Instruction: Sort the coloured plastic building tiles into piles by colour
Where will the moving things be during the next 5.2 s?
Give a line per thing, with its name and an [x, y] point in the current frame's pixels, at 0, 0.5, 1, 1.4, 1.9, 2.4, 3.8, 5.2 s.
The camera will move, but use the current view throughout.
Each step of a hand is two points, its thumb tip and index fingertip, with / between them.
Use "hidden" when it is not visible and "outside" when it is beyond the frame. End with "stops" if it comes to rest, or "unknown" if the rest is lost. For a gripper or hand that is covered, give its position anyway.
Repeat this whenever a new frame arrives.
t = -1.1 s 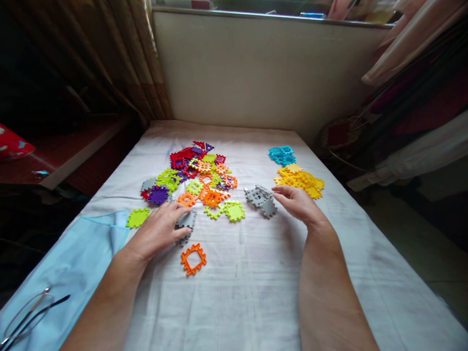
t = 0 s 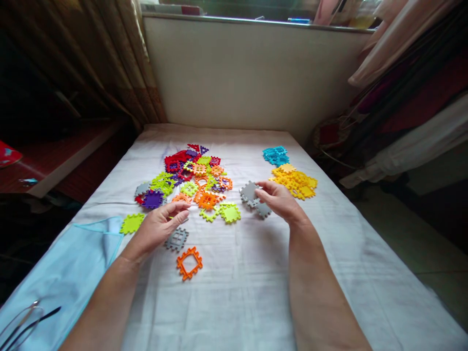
solid grey square tile: [249, 192] [260, 199] [260, 199] [260, 199] hidden hidden hidden hidden
grey window tile: [176, 239] [177, 237] [182, 227] [186, 210] [241, 194] [257, 197] [257, 197] hidden
small grey open tile: hidden [180, 216] [180, 216] [179, 215] [178, 214] [177, 213] [208, 212] hidden
left hand: [191, 212]/[190, 209] [174, 245]/[182, 231] [182, 235]/[187, 223] [184, 211]/[186, 214] [184, 213]/[185, 207] [167, 218]/[170, 216] [201, 217]/[204, 219] [162, 214]/[158, 211]
right hand: [255, 192]/[249, 188] [266, 192]/[265, 190] [250, 193]/[246, 192] [214, 212]/[209, 205] [246, 190]/[242, 190] [267, 193]/[263, 194] [212, 214]/[212, 212] [268, 191]/[263, 190]

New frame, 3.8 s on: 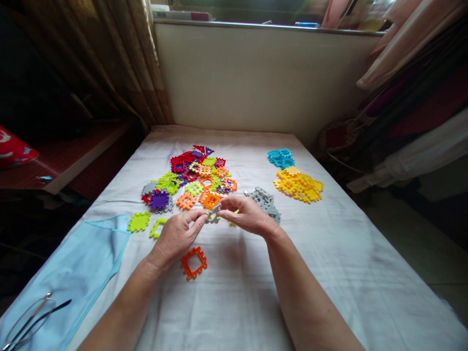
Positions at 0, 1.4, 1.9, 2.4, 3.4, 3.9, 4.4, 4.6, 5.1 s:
grey lattice tile: [167, 205] [166, 208] [165, 209] [178, 201] [261, 199] [261, 199] hidden hidden hidden
solid grey square tile: hidden hidden hidden hidden [155, 196] [157, 202] [183, 206] [198, 212] [254, 195]
solid purple square tile: [159, 200] hidden hidden [135, 209] [143, 205] [145, 212] [146, 221] stops
left hand: [207, 217]/[209, 220] [168, 214]/[164, 211] [168, 214]/[166, 208] [173, 199]/[175, 203] [149, 201]/[152, 196] [161, 208]/[161, 210] [184, 201]/[183, 207] [194, 206]/[195, 211] [167, 193]/[166, 191]
right hand: [217, 214]/[217, 213] [273, 194]/[268, 192] [258, 197]/[252, 196] [240, 204]/[235, 200] [272, 192]/[271, 191] [269, 191]/[266, 191] [254, 193]/[250, 194] [227, 203]/[223, 199] [259, 190]/[255, 189]

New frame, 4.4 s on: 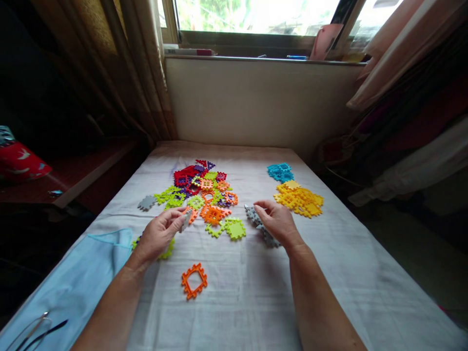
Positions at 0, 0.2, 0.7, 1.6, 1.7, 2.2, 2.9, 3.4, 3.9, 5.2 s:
solid grey square tile: [185, 220] [200, 226] [254, 210] [264, 214] [264, 214] hidden hidden hidden hidden hidden
solid grey square tile: [147, 203] [147, 203] [147, 203] [175, 191] [220, 200] [269, 213] hidden hidden hidden hidden
pile of grey tiles: [262, 224] [262, 224] [262, 224] [262, 224] [262, 224] [262, 224] [257, 202] [253, 175] [251, 174] [254, 176]
left hand: [187, 216]/[185, 221] [196, 221]/[197, 225] [171, 207]/[169, 205] [175, 200]/[167, 187] [214, 209]/[210, 192] [263, 223]/[260, 202] [223, 239]/[225, 224] [221, 242]/[226, 228] [220, 242]/[226, 227] [192, 174]/[189, 169]
right hand: [255, 207]/[251, 208] [228, 218]/[225, 213] [259, 205]/[256, 204] [276, 206]/[272, 205] [277, 205]/[272, 203] [277, 202]/[272, 202] [247, 213]/[245, 203] [243, 179]/[243, 175] [244, 177]/[249, 166] [204, 168]/[208, 164]

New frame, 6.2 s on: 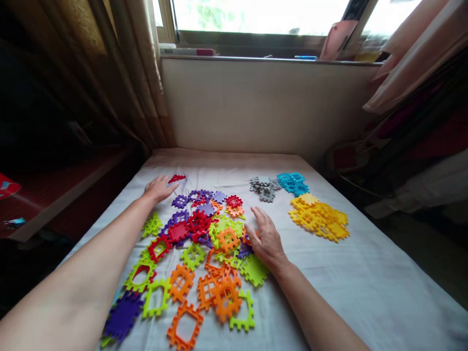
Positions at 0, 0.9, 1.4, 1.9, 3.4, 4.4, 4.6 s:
orange square frame tile: [185, 327] hidden hidden [189, 319] [187, 337] stops
orange patterned tile: hidden hidden [216, 288] [218, 283] [291, 256] [291, 264] [291, 264]
left hand: [178, 184]/[170, 178] [222, 320]/[224, 278] [194, 302]/[197, 274] [184, 293]/[189, 274] [121, 242]/[129, 234] [128, 241]/[138, 234] [130, 241]/[138, 234]
right hand: [249, 223]/[250, 208] [262, 257]/[253, 248] [228, 306]/[227, 278] [222, 297]/[223, 273] [294, 257]/[292, 256] [228, 253]/[226, 238] [228, 253]/[228, 244]

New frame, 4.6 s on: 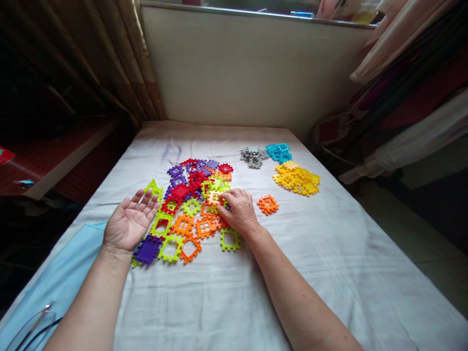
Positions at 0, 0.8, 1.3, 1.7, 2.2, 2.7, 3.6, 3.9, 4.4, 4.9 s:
orange lattice tile: [214, 197] [259, 194] stops
orange square tile: [218, 221] [218, 221] [218, 221] [218, 222] [251, 200] [261, 208] stops
orange window tile: [205, 227] [205, 227] [205, 227] [205, 227] [205, 227] [205, 227] [200, 227] [204, 223] [274, 193] hidden
right hand: [219, 205]/[219, 199] [266, 197]/[262, 193] [253, 202]/[249, 200] [220, 225]/[221, 225] [251, 206]/[250, 208] [259, 207]/[263, 211] [208, 229]/[209, 231] [210, 221]/[212, 226] [280, 190]/[275, 189] [263, 187]/[259, 185]

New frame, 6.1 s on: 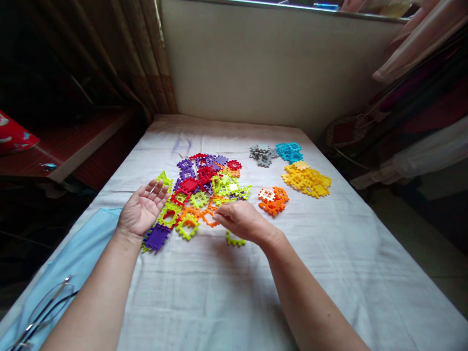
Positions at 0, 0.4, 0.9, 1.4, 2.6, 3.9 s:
orange square frame tile: [211, 215] [275, 190] [271, 195] [271, 195] hidden hidden
orange cut-out tile: [218, 204] [218, 204] [218, 204] [217, 204] [273, 195] [270, 196]
right hand: [216, 215]/[224, 225] [281, 186]/[285, 200] [279, 183]/[278, 194] [220, 211]/[219, 210] [285, 189]/[282, 191] [198, 224]/[197, 222]

